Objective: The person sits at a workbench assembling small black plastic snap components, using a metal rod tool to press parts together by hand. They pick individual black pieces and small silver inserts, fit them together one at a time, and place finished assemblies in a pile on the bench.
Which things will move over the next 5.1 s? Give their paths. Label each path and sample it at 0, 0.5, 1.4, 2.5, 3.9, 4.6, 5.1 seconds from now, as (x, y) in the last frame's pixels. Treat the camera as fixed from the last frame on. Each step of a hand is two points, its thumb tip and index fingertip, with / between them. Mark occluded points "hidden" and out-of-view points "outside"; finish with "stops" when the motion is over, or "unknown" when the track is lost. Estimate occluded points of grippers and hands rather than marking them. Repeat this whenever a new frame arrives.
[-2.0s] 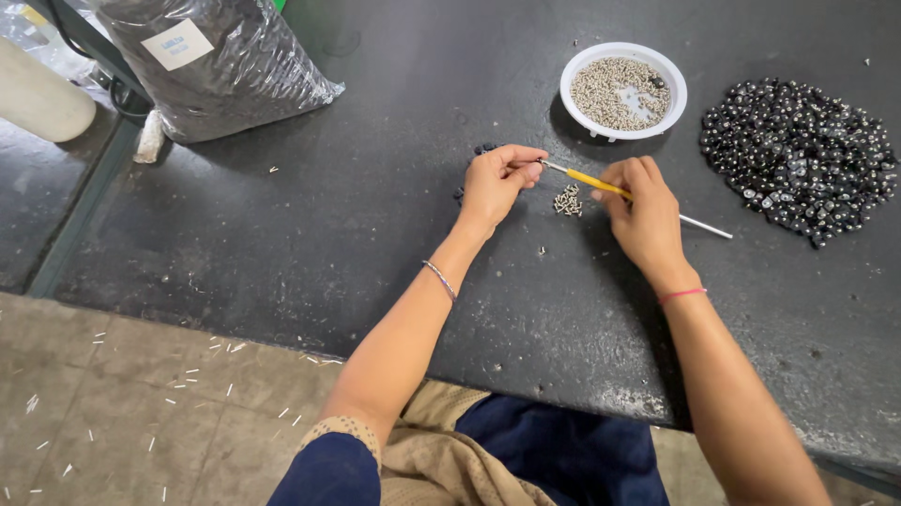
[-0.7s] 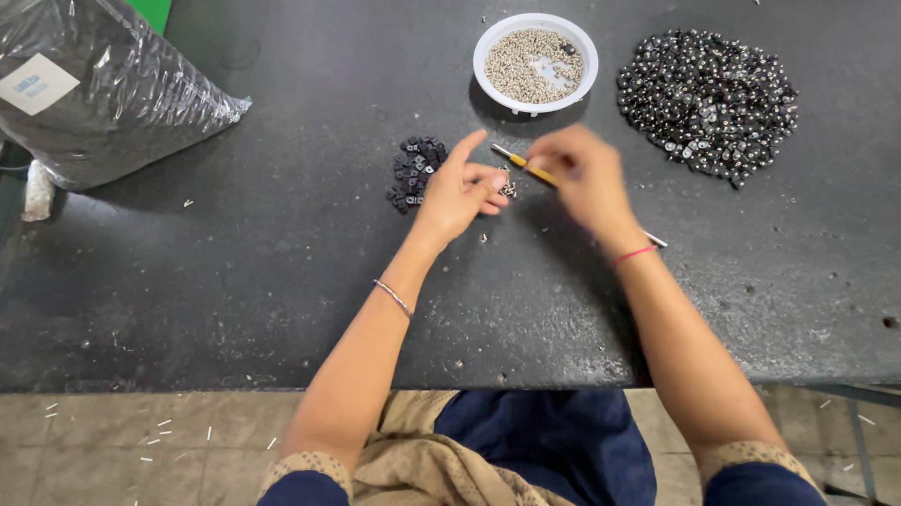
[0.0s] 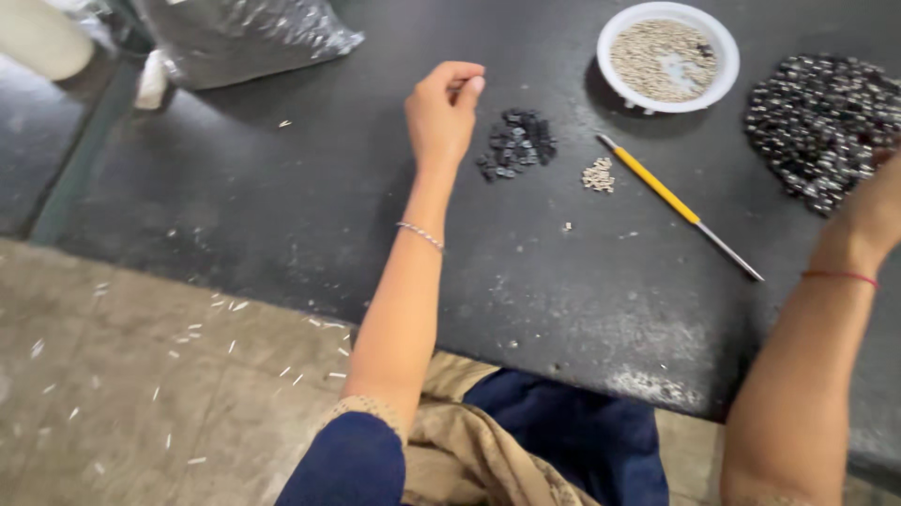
small black plastic snap piece: hidden hidden (529, 109) (605, 162) (615, 143) (594, 127) (588, 131)
left hand: (478, 77)/(475, 67) (489, 116)/(495, 108) (523, 110)/(521, 105) (596, 170)/(595, 163) (603, 144)/(602, 137) (592, 133)/(605, 118) (586, 137)/(594, 130)
right hand: outside/(890, 127) (871, 123)/(842, 127) (627, 168)/(616, 151) (613, 169)/(621, 162) (631, 165)/(633, 148) (616, 169)/(613, 160) (638, 157)/(637, 150)

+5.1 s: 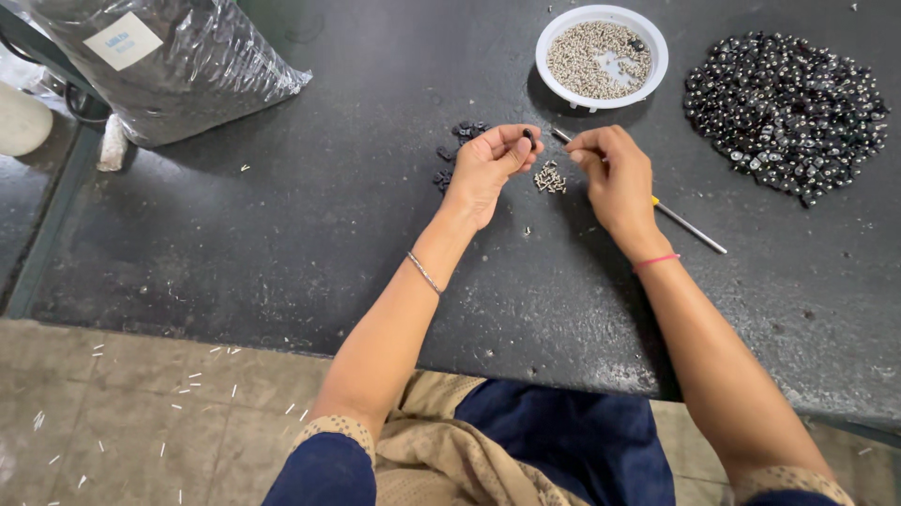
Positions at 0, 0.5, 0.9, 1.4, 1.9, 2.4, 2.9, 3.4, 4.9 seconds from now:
yellow-handled metal rod tool: (639, 191) (639, 191) (639, 191) (639, 191) (639, 191) (639, 191) (640, 187) (623, 170) (626, 177)
small black plastic snap piece: (529, 135) (559, 146) (566, 149) (564, 159) (568, 167) (568, 154) (536, 129) (519, 126) (520, 142)
left hand: (528, 141)/(536, 133) (556, 158)/(552, 150) (563, 161)/(556, 159) (562, 170)/(554, 166) (569, 178)/(561, 174) (562, 164)/(567, 141) (534, 138)/(536, 122) (512, 132)/(521, 118) (524, 147)/(528, 136)
right hand: (579, 153)/(577, 147) (576, 147)/(578, 143) (578, 148)/(580, 146) (575, 157)/(568, 153) (580, 163)/(576, 160) (578, 150)/(568, 150) (604, 168)/(613, 161) (579, 158)/(583, 145) (581, 172)/(593, 157)

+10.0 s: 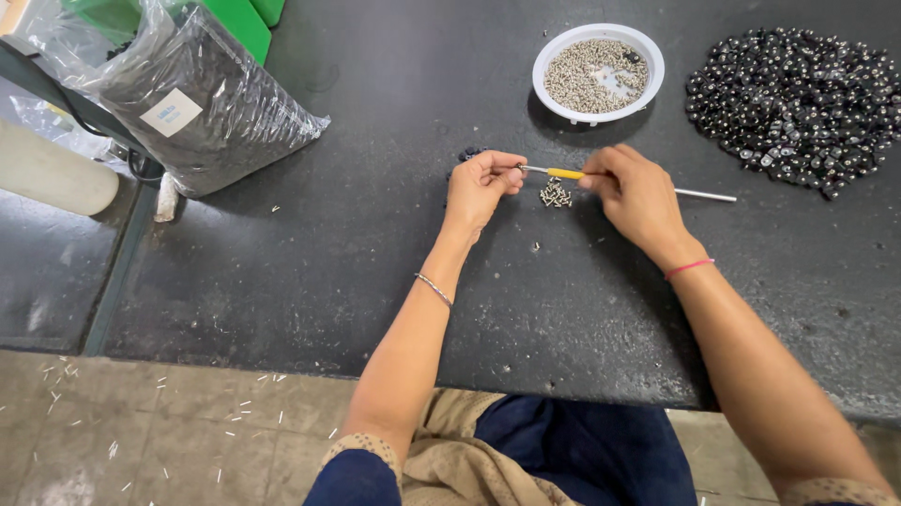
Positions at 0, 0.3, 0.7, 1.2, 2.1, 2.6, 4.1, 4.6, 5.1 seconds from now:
yellow-handled metal rod tool: (629, 183) (633, 188) (662, 195) stops
small black plastic snap piece: (521, 169) (523, 169) (526, 168) (553, 188) hidden hidden hidden hidden hidden
small black plastic snap piece: hidden hidden hidden hidden hidden (450, 166) (557, 178) (562, 181) (566, 174)
left hand: (518, 172)/(522, 161) (519, 171)/(524, 160) (519, 173)/(527, 153) (549, 196)/(552, 161) (438, 162)/(440, 149) (444, 165)/(446, 160) (552, 187)/(549, 179) (556, 190)/(554, 183) (560, 183)/(560, 172)
right hand: (587, 180)/(593, 174) (586, 180)/(591, 175) (612, 161)/(617, 153) (566, 194)/(565, 187) (628, 146)/(623, 145) (576, 183)/(564, 170) (566, 180)/(570, 172) (569, 181)/(576, 173) (573, 177)/(571, 167)

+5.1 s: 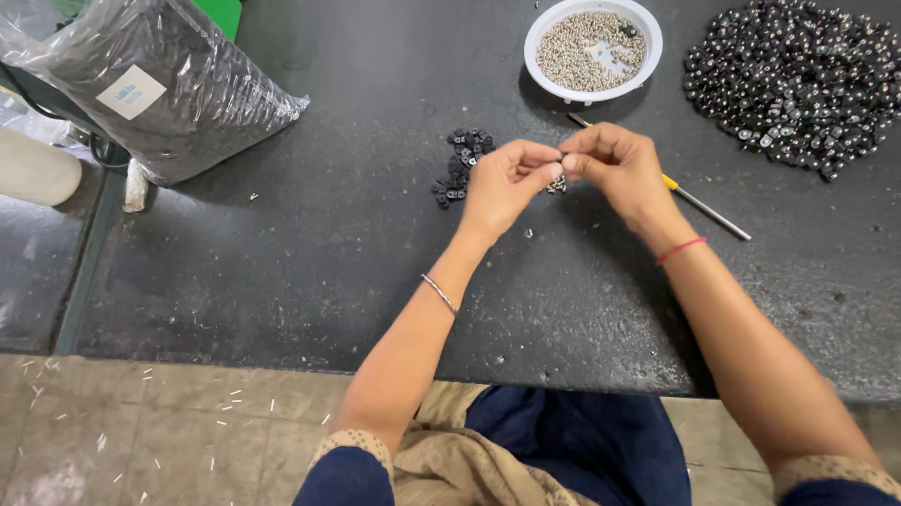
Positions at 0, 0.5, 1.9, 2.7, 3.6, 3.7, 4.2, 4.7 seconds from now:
yellow-handled metal rod tool: (659, 176) (659, 176) (659, 176) (659, 176) (632, 161) (627, 158) (630, 160) (635, 159)
small black plastic snap piece: (562, 157) (529, 140) (554, 169) (562, 173) (511, 130) (509, 131) (514, 137) (515, 140)
left hand: (555, 167)/(556, 156) (518, 142)/(516, 137) (551, 178)/(545, 173) (555, 182)/(549, 177) (505, 136)/(514, 127) (502, 135)/(511, 126) (507, 140)/(512, 131) (509, 143)/(513, 134)
right hand: (569, 161)/(566, 150) (567, 185)/(563, 173) (562, 174)/(566, 166) (565, 175)/(564, 167) (589, 141)/(593, 132) (576, 148)/(579, 137) (572, 157)/(575, 143) (575, 158)/(578, 144)

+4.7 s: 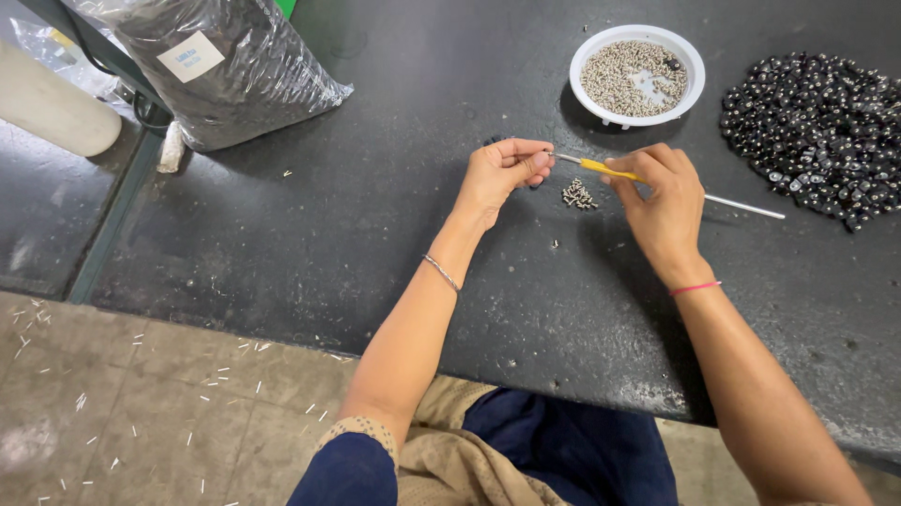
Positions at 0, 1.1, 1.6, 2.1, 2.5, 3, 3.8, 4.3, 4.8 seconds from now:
yellow-handled metal rod tool: (669, 186) (667, 186) (665, 188) (676, 206) (679, 214) stops
small black plastic snap piece: (549, 153) (548, 153) (550, 153) (554, 146) (589, 175) (565, 164) (530, 149) (559, 159) (588, 174)
left hand: (543, 156)/(548, 148) (542, 155)/(548, 149) (541, 155)/(549, 152) (544, 148)/(553, 141) (580, 172)/(587, 164) (553, 145)/(564, 143) (529, 149)/(541, 138) (550, 164)/(559, 146) (582, 182)/(579, 155)
right hand: (607, 178)/(612, 165) (606, 180)/(611, 164) (607, 180)/(610, 166) (629, 177)/(636, 165) (592, 181)/(594, 165) (617, 172)/(615, 164) (606, 218)/(605, 200) (601, 204)/(601, 200) (596, 180)/(607, 176)

